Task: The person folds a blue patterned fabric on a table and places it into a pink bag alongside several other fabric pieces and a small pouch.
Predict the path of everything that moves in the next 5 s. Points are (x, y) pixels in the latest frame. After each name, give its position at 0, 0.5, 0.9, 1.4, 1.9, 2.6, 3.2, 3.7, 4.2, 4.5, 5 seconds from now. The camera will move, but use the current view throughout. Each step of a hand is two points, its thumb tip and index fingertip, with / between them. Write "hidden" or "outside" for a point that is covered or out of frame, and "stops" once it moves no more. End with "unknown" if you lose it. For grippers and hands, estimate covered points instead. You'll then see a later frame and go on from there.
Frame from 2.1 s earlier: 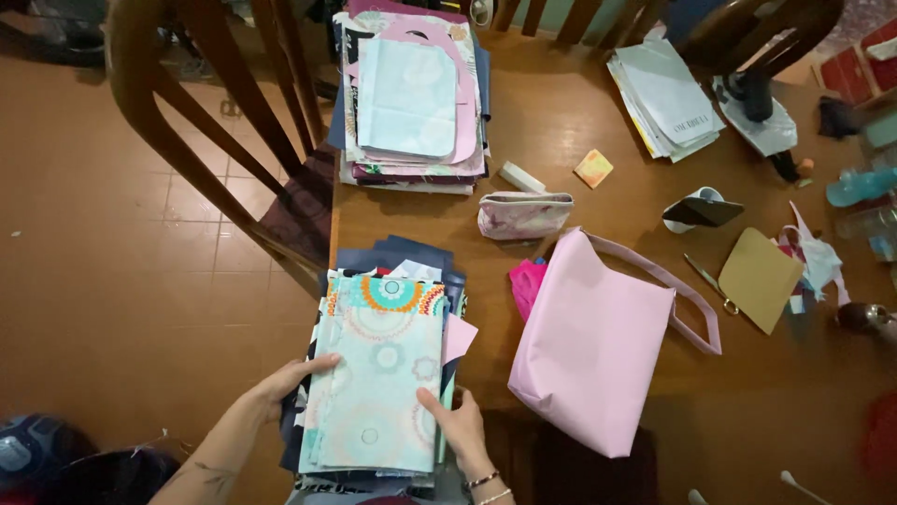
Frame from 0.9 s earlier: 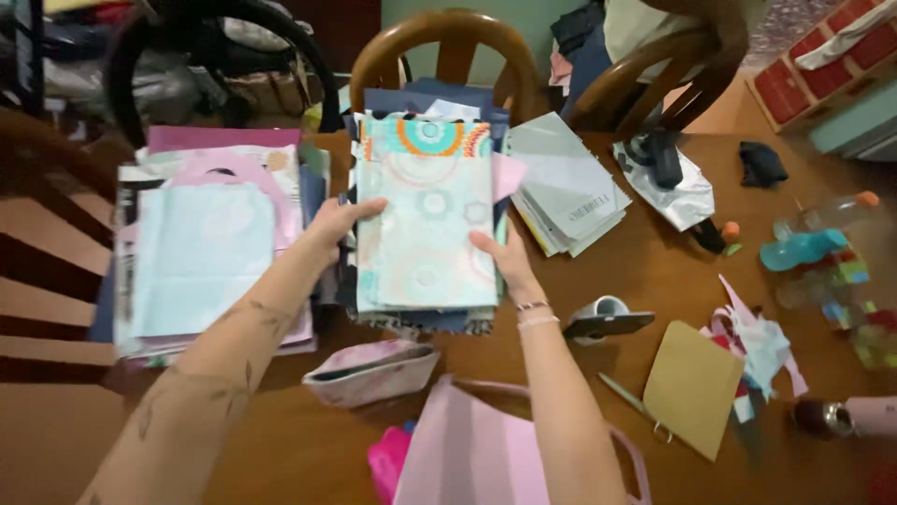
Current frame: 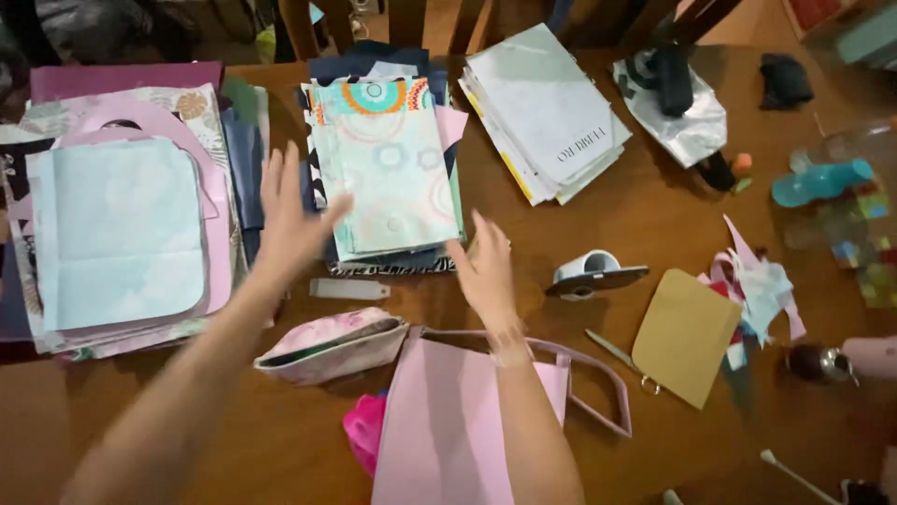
pink shoulder bag: (455, 428) (458, 480) outside outside outside outside outside (245, 494) outside outside outside
bundle of light blue and pink fabric cutouts: (123, 229) (123, 229) (123, 229) (123, 229) (123, 229) (123, 229) (123, 229) (123, 229) (123, 229) (123, 229) (137, 270)
stack of navy, purple and leopard fabrics: (247, 168) (247, 168) (247, 168) (247, 168) (247, 168) (247, 168) (247, 168) (247, 168) (247, 168) (203, 320) (218, 360)
left hand: (349, 202)/(292, 154) (373, 504)/(366, 478) outside outside outside outside (178, 446)/(169, 417) (196, 418)/(195, 397) (147, 422)/(149, 435) (179, 457)/(173, 405) (149, 465)/(137, 429)
right hand: (448, 244)/(472, 220) (531, 478)/(550, 470) outside outside (274, 482)/(294, 431) (274, 475)/(292, 425) (255, 456)/(257, 430) (245, 370)/(259, 346) (285, 314)/(293, 299) (236, 315)/(252, 295) (259, 342)/(272, 315)

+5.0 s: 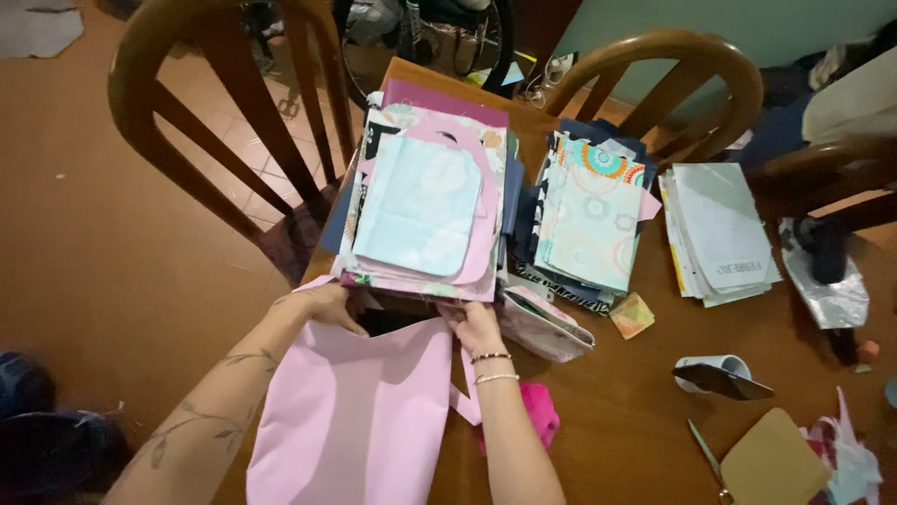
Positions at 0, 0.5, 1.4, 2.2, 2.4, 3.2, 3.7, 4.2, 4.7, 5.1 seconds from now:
stack of fabrics with turquoise mandala print on top: (587, 213) (587, 213) (588, 206) (618, 217) (613, 218) (654, 287) (636, 399) (581, 461) (479, 476) (472, 485)
pink shoulder bag: (353, 418) (351, 412) (379, 380) (379, 380) (379, 380) (379, 380) (357, 391) (293, 352) (286, 342) (277, 342)
bundle of light blue and pink fabric cutouts: (422, 205) (415, 175) stops
stack of navy, purple and leopard fabrics: (418, 292) (406, 258) stops
left hand: (364, 340)/(347, 312) (376, 326)/(367, 314) (553, 206)/(514, 199) (584, 234)/(548, 244) (577, 238)/(544, 247) (476, 314)/(456, 301) (347, 330)/(372, 334) (364, 376)/(367, 375) (370, 386)/(379, 391) (381, 403)/(366, 401)
right hand: (449, 295)/(458, 280) (447, 287)/(450, 282) (635, 255)/(619, 261) (639, 265)/(611, 274) (637, 267)/(609, 267) (668, 372)/(648, 346) outside/(646, 469) outside outside outside

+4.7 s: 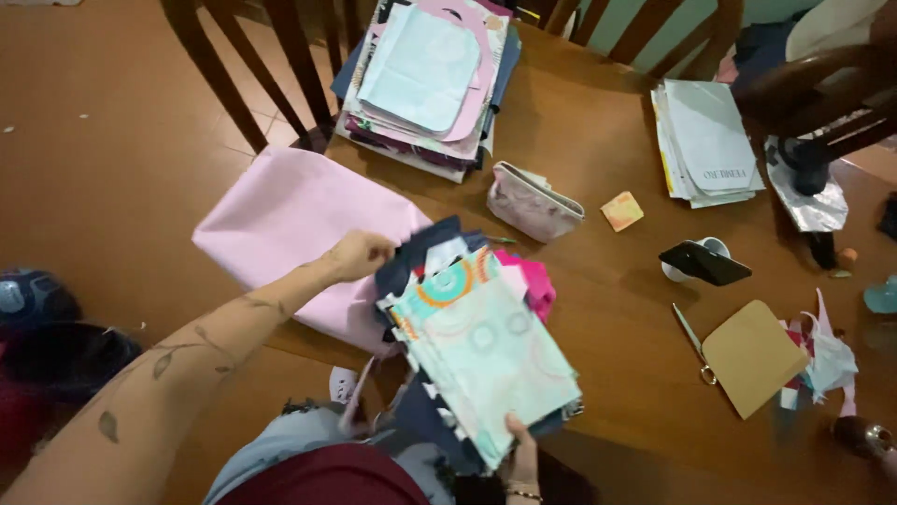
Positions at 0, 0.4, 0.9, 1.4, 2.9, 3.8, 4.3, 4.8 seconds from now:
stack of fabrics with turquoise mandala print on top: (476, 344) (469, 345) (461, 343) (443, 339) (413, 333) (440, 333) (439, 331) (432, 337)
pink shoulder bag: (301, 238) (294, 234) (283, 244) (292, 222) (266, 309) (281, 243) (272, 248) (285, 222)
left hand: (379, 254)/(387, 258) (389, 262)/(375, 262) (377, 259)/(382, 259) (406, 245)/(421, 231) (373, 237)/(371, 225) (447, 232)/(438, 231) (391, 229)/(394, 236) (436, 247)/(429, 258)
right hand: (509, 414)/(506, 401) (498, 410)/(507, 395) (489, 405)/(499, 391) (472, 407)/(494, 380) (474, 380)/(476, 357) (498, 360)/(499, 351) (498, 340)/(497, 332) (473, 348)/(481, 338)

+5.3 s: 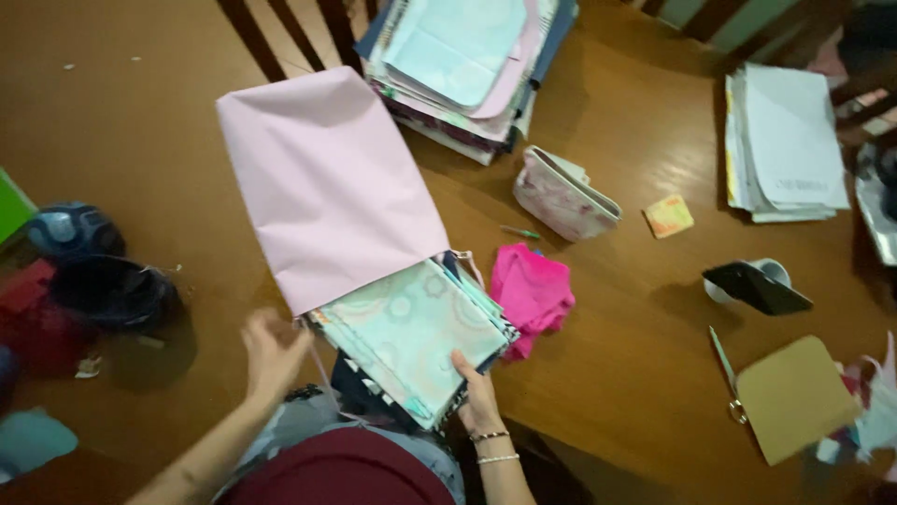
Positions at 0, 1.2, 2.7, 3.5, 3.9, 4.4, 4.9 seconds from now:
stack of fabrics with turquoise mandala print on top: (409, 334) (390, 299) (333, 278) hidden hidden hidden hidden
pink shoulder bag: (332, 189) (321, 178) (369, 244) (338, 265) (331, 288) stops
left hand: (321, 327)/(311, 320) (386, 246)/(380, 255) (253, 229)/(197, 255) (411, 299)/(383, 310) (450, 236)/(448, 243) (455, 91)/(475, 128) (439, 64)/(449, 83)
right hand: (454, 353)/(459, 336) (413, 305)/(426, 298) (361, 317)/(426, 205) (450, 281)/(468, 252) (510, 193)/(512, 182) (489, 94)/(490, 112) (527, 76)/(507, 82)

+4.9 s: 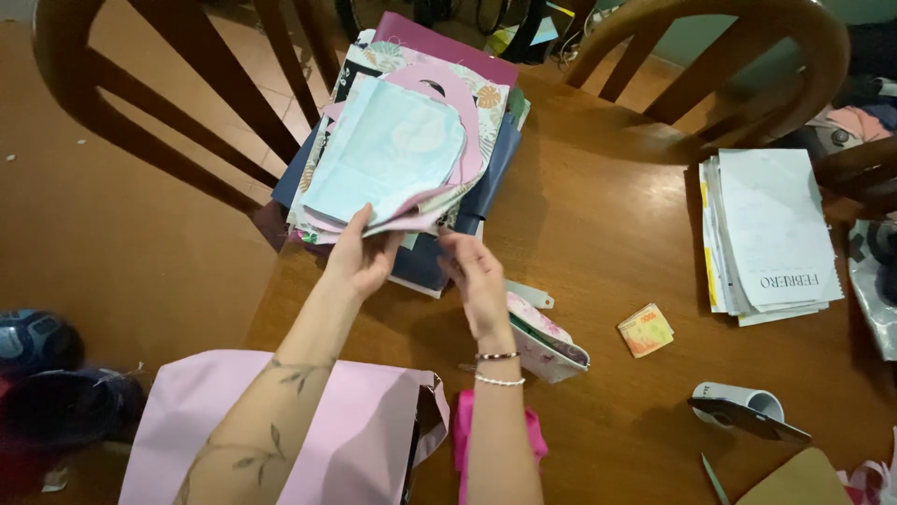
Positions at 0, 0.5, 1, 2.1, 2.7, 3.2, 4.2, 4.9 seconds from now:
pink shoulder bag: (287, 428) (287, 428) (287, 428) (287, 428) (287, 428) (287, 428) (272, 423) (264, 437)
bundle of light blue and pink fabric cutouts: (388, 151) (370, 152) (364, 437) (357, 444) (416, 453) (566, 470) (517, 503) (507, 483)
green and pink tropical print fabric: hidden hidden hidden (268, 386) (279, 463) (389, 159) (392, 242) (392, 242)
left hand: (369, 206)/(385, 216) (368, 223)/(364, 229) (279, 444)/(292, 425) (290, 461)/(298, 441) (289, 432)/(306, 417) (290, 170)/(316, 155) outside/(398, 497) (376, 476)/(389, 473)
right hand: (462, 238)/(442, 237) (495, 265)/(457, 269) (492, 412)/(466, 378) (410, 497)/(429, 455) (479, 496)/(492, 451) outside/(572, 480) outside/(584, 504) outside/(585, 492)

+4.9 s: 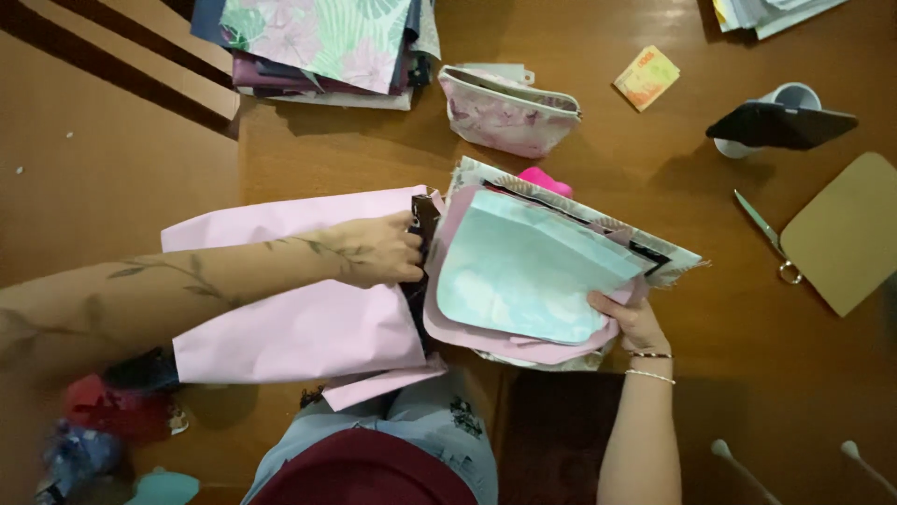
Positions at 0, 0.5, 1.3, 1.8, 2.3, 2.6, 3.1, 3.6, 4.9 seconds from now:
pink shoulder bag: (297, 297) (299, 296) (292, 294) (290, 276) (279, 282) (282, 278) (268, 277) (250, 264) (197, 361)
bundle of light blue and pink fabric cutouts: (530, 269) (486, 302) (465, 302) (469, 274) (455, 280) (451, 280) (445, 296) (426, 296) (231, 349)
left hand: (395, 282)/(405, 273) (389, 288)/(390, 276) (368, 302)/(365, 288) (413, 358)/(397, 321) (429, 360)/(411, 345) (432, 325)/(418, 311) (397, 285)/(390, 274) (412, 262)/(409, 249) (313, 396)/(313, 405)
right hand: (582, 300)/(611, 256) (557, 310)/(546, 300) (524, 296)/(510, 270) (509, 271)/(505, 238) (487, 286)/(483, 258) (473, 283)/(472, 260) (474, 317)/(477, 300) (444, 306)/(451, 276) (251, 304)/(166, 232)

